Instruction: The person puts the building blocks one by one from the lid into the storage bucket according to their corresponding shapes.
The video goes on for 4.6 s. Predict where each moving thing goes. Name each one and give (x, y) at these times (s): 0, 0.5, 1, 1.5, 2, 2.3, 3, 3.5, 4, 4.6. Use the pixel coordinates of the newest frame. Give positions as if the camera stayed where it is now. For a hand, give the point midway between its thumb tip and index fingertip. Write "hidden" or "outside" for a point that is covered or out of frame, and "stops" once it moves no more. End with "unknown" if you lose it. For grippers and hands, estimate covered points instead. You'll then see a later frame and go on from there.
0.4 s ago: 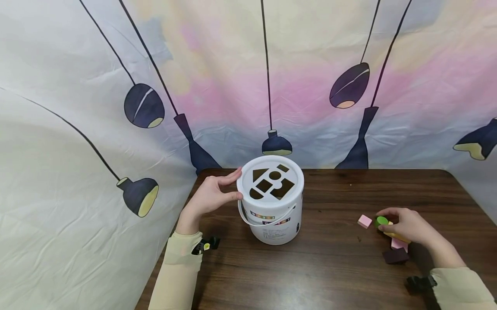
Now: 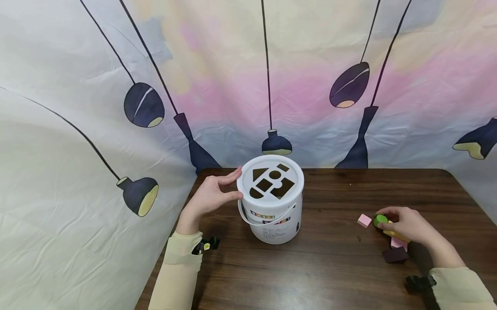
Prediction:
green cylinder block: (381, 221) (381, 213) (376, 206) (367, 197) (355, 188) (342, 183) (307, 172) (290, 171) (280, 167) (277, 167)
right hand: (373, 222) (373, 213) (369, 204) (362, 195) (349, 187) (337, 181) (303, 170) (284, 169) (274, 165) (269, 166)

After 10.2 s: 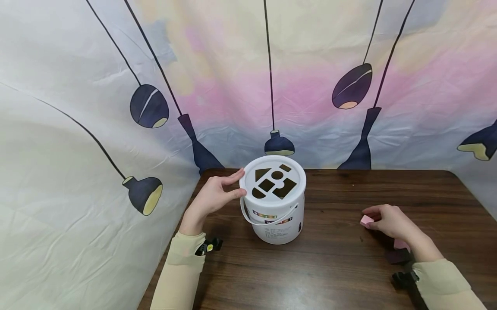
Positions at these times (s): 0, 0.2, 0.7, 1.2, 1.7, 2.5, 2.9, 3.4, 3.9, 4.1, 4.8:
small pink rectangular block: (367, 221) (367, 221) (365, 216) (364, 215) (362, 211) (354, 195) (343, 187) (322, 173) (296, 166) (289, 165) (286, 163)
right hand: (361, 219) (361, 219) (358, 215) (357, 215) (357, 210) (351, 192) (340, 184) (319, 171) (290, 165) (284, 162) (280, 160)

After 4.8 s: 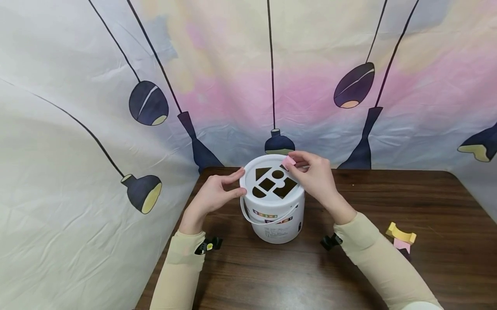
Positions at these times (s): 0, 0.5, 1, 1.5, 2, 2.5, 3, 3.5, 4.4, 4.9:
right hand: (281, 159) (280, 159) (278, 161) (278, 161) (278, 161) (279, 162) (281, 165) (281, 165) (335, 174) (375, 201)

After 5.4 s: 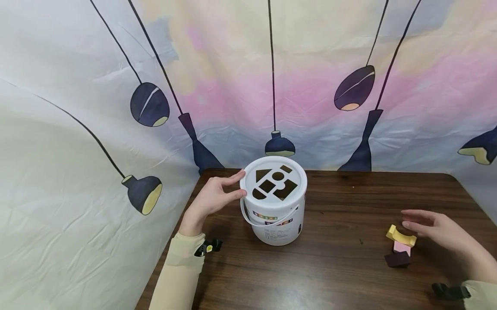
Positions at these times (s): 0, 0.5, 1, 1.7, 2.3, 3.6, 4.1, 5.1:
yellow arch block: (401, 236) (401, 236) (401, 236) (399, 235) (401, 231) (405, 221) (411, 219) (400, 212)
right hand: (398, 218) (406, 231) (403, 238) (401, 239) (403, 231) (406, 222) (412, 214) (404, 208)

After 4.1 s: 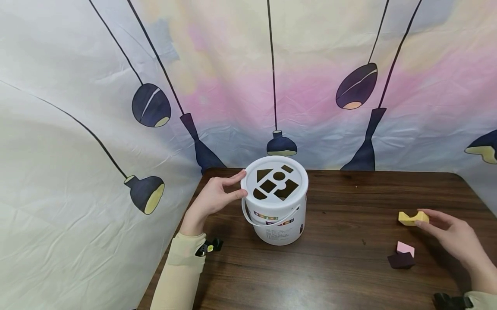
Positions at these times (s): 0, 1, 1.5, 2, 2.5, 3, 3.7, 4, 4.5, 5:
yellow arch block: (413, 220) (403, 213) (379, 199) (338, 189) (306, 186) (292, 182) (288, 186) (288, 187) (287, 190) hidden
right hand: (417, 215) (409, 208) (381, 194) (339, 185) (306, 178) (291, 174) (286, 178) stops

